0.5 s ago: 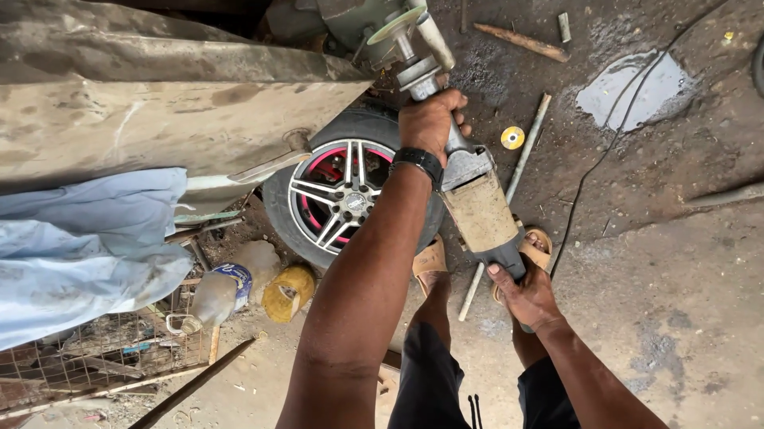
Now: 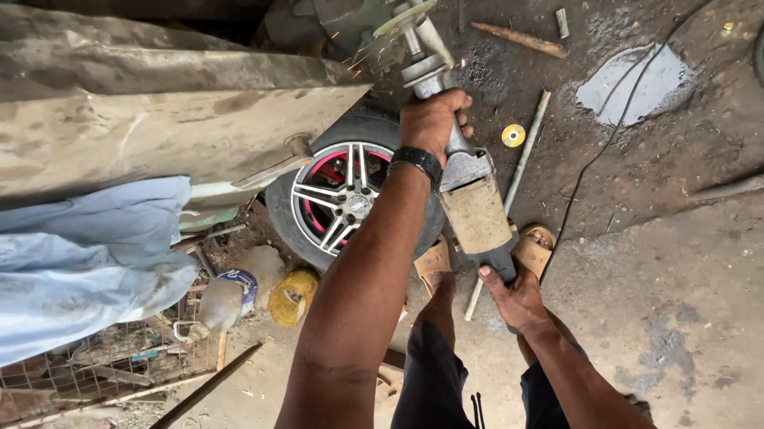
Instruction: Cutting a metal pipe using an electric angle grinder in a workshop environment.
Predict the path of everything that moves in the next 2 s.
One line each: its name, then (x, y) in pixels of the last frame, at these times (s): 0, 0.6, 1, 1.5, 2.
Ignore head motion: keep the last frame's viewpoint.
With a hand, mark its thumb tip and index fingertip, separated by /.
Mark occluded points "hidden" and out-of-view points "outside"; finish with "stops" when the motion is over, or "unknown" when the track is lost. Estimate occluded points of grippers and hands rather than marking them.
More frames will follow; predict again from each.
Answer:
electric angle grinder: (466, 185) (482, 188) (457, 288) (418, 389) outside
left hand: (468, 96)/(468, 100) (495, 102)/(490, 95) (406, 253)/(407, 250) (315, 365)/(326, 368) outside/(431, 428)
right hand: (472, 252)/(485, 264) (491, 270)/(500, 249) (550, 324)/(563, 284) outside outside

